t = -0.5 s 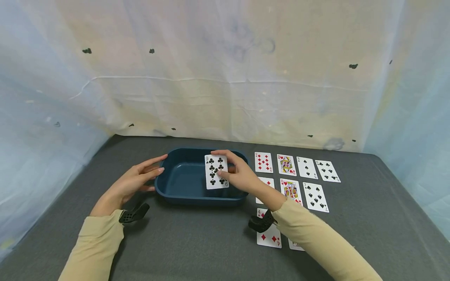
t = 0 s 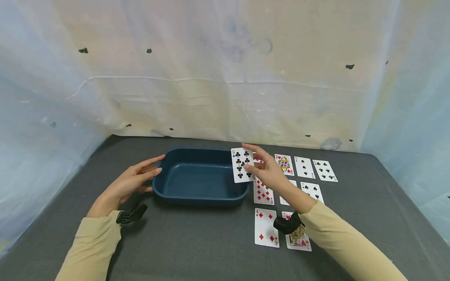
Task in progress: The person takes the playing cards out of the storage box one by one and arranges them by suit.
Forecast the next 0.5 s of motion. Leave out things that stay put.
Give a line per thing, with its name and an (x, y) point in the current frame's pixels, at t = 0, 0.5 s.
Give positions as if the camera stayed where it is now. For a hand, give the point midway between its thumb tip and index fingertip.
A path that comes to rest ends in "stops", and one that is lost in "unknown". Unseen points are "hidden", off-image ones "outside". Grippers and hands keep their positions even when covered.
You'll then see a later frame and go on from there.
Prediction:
eight of clubs playing card: (243, 165) (269, 167)
right hand: (240, 157) (266, 161)

